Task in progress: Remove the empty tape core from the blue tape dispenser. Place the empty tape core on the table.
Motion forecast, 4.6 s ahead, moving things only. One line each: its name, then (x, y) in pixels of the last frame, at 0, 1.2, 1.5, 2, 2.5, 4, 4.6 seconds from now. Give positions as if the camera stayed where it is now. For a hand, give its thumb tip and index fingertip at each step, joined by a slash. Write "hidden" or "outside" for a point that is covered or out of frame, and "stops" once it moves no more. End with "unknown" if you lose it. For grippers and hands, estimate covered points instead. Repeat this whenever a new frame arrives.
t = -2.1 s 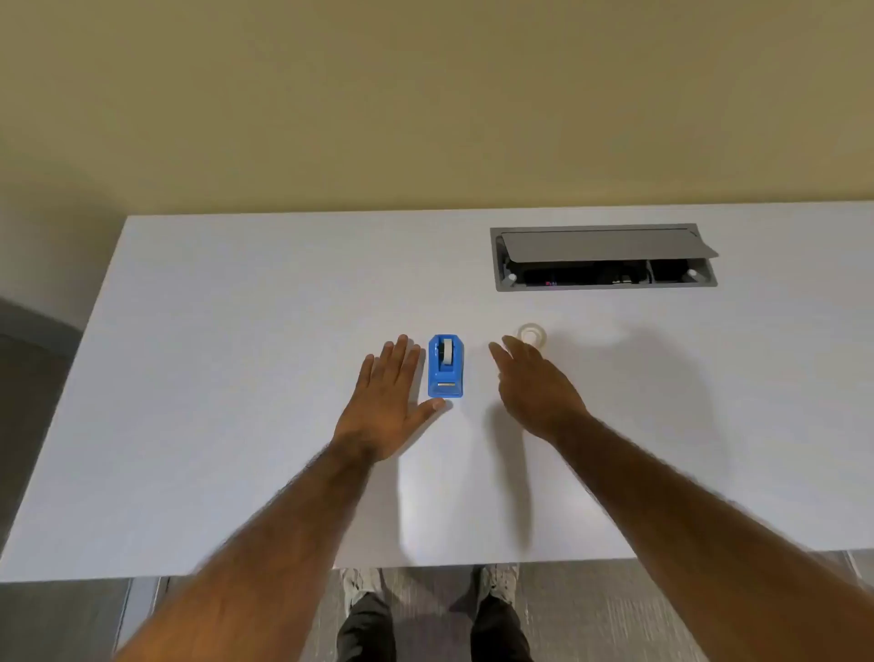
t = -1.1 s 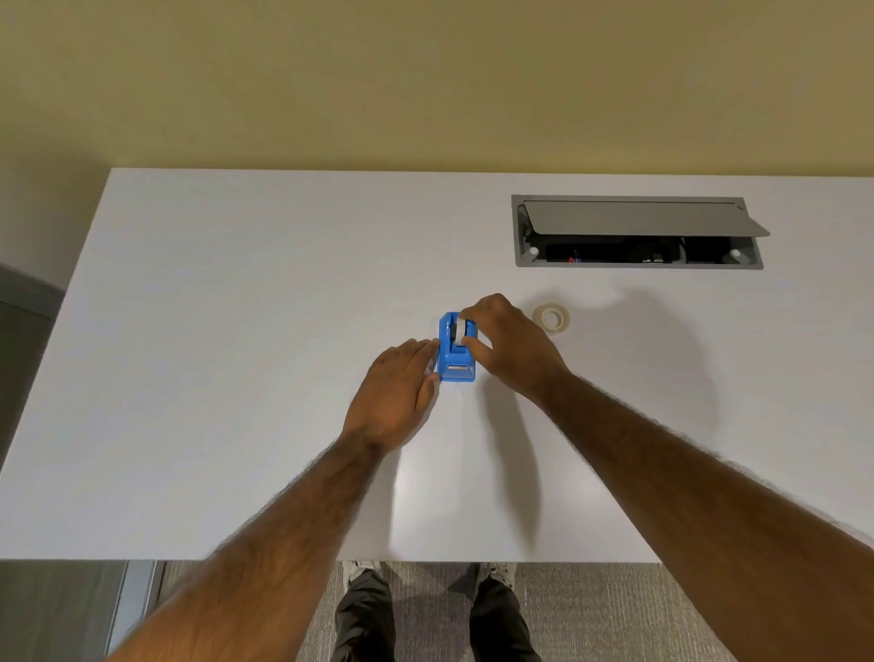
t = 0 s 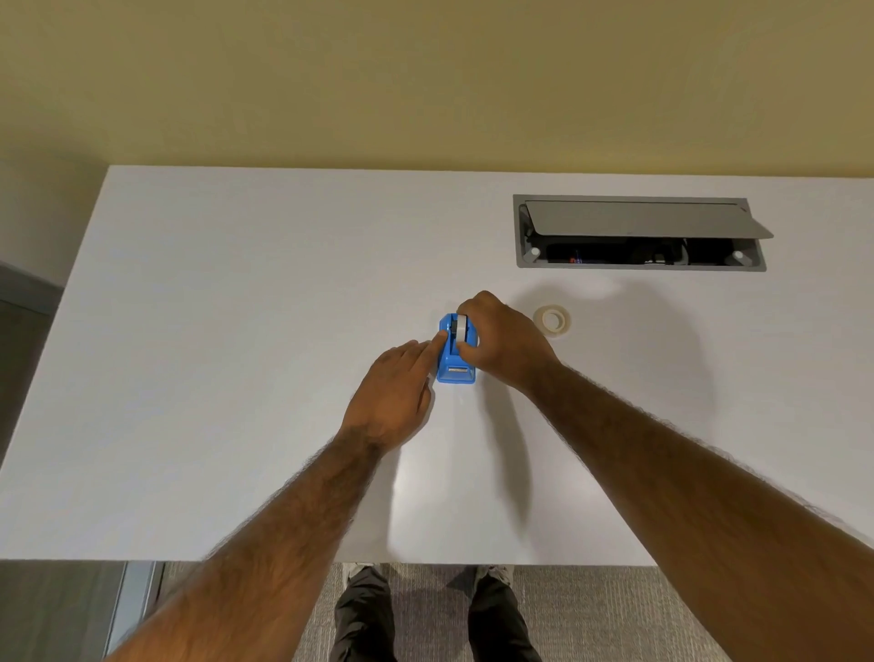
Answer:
empty white tape core: (462, 328) (455, 308) (451, 298) (453, 289) (451, 289) (454, 244) (450, 258)
black dispenser spindle: (455, 329) hidden hidden (461, 290) (457, 286) (488, 267) (485, 290)
left hand: (419, 383)/(437, 336) (440, 312)/(446, 306) (438, 308)/(444, 302) (440, 297)/(444, 292) (439, 290)/(450, 286) (457, 263)/(452, 234) (453, 279)/(448, 247)
right hand: (459, 344)/(463, 321) (459, 325)/(458, 287) (460, 313)/(458, 282) (461, 301)/(460, 273) (461, 293)/(461, 271) (495, 272)/(491, 265) (495, 292)/(493, 286)

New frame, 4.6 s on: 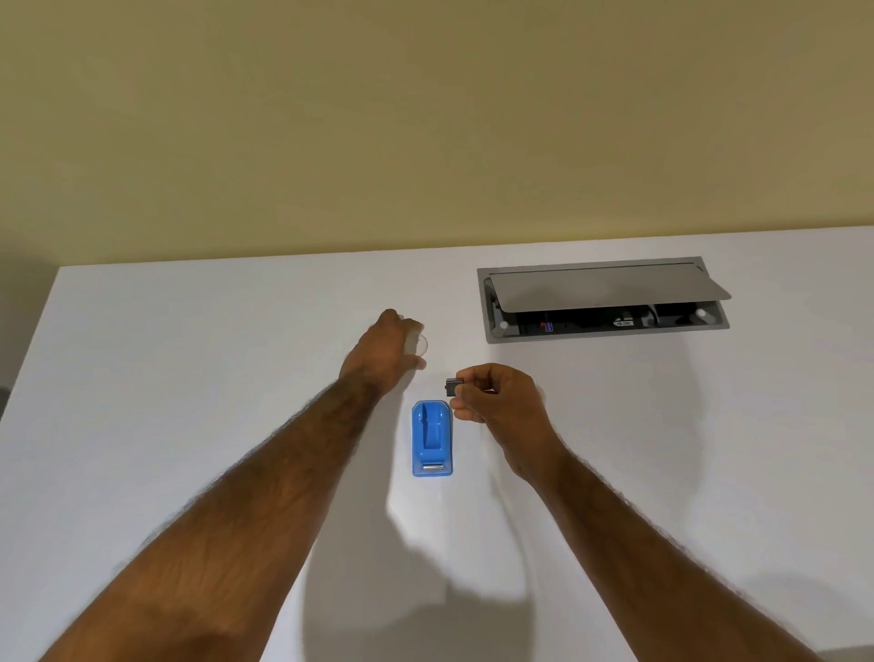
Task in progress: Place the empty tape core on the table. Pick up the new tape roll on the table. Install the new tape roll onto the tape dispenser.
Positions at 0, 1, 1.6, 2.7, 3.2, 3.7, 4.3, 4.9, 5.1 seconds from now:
empty white tape core: (418, 344) (410, 367) (410, 367) (410, 367) (410, 367) (410, 367) hidden hidden hidden
black dispenser spindle: (453, 388) (409, 416) (402, 418) (412, 396) (412, 388) (426, 395) (429, 390) stops
full roll of clear tape: (534, 419) (534, 419) (524, 407) (455, 407) (427, 406) (438, 404) (435, 401) stops
left hand: (423, 363)/(415, 329) (399, 432)/(409, 399) (396, 434)/(401, 407) (407, 411)/(411, 377) (411, 407)/(409, 380) (415, 405)/(421, 378) (417, 400)/(425, 379) (409, 383)/(413, 364) (413, 389)/(418, 377)
right hand: (464, 387)/(462, 381) (417, 412)/(412, 411) (529, 422)/(522, 393) (457, 412)/(451, 369) (430, 411)/(427, 358) (440, 416)/(435, 363) (435, 414)/(431, 358) (437, 408)/(448, 378) (450, 387)/(450, 385)

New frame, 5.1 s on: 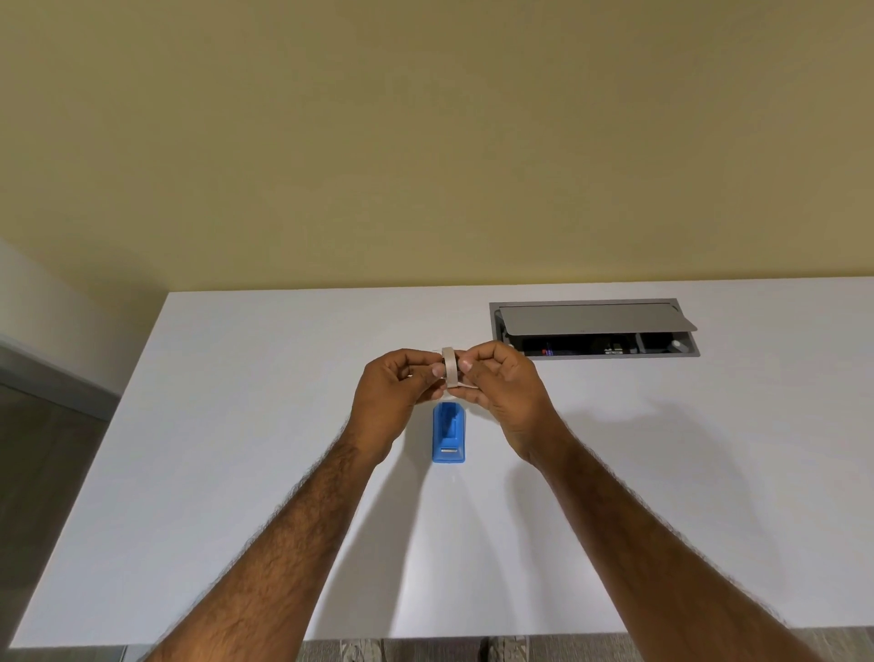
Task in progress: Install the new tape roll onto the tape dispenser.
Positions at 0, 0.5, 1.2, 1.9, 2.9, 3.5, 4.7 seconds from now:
black dispenser spindle: (447, 366) (445, 368) (443, 370) hidden (443, 370) (447, 374) (449, 412)
full roll of clear tape: (451, 367) (456, 367) (449, 374) (451, 375) (448, 370) (452, 373) (456, 412)
left hand: (437, 369)/(441, 362) (446, 372)/(446, 362) (437, 377)/(441, 353) (444, 371)/(451, 364) (452, 391)/(436, 349) (448, 392)/(443, 359) (447, 451)/(428, 405)
right hand: (463, 364)/(462, 366) (468, 363)/(465, 361) (459, 377)/(457, 367) (459, 380)/(460, 369) (459, 368)/(458, 355) (453, 381)/(449, 353) (454, 425)/(454, 398)

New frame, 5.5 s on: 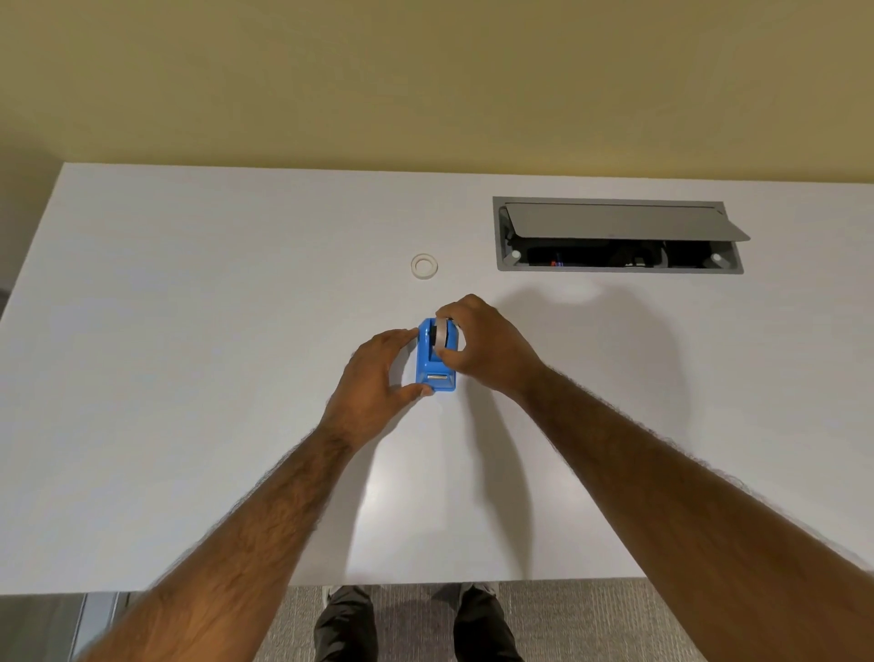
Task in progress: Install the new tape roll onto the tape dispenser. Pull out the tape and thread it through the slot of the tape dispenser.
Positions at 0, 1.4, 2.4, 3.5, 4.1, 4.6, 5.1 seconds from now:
left hand: (431, 386)/(412, 332) (439, 347)/(431, 317) (439, 358)/(433, 318) (439, 352)/(430, 317) (444, 347)/(436, 319) stops
right hand: (441, 351)/(442, 324) (448, 329)/(449, 324) (446, 318)/(447, 324) (447, 321)/(458, 341) (440, 330)/(444, 325) (447, 318)/(446, 322) (448, 326)/(449, 328)

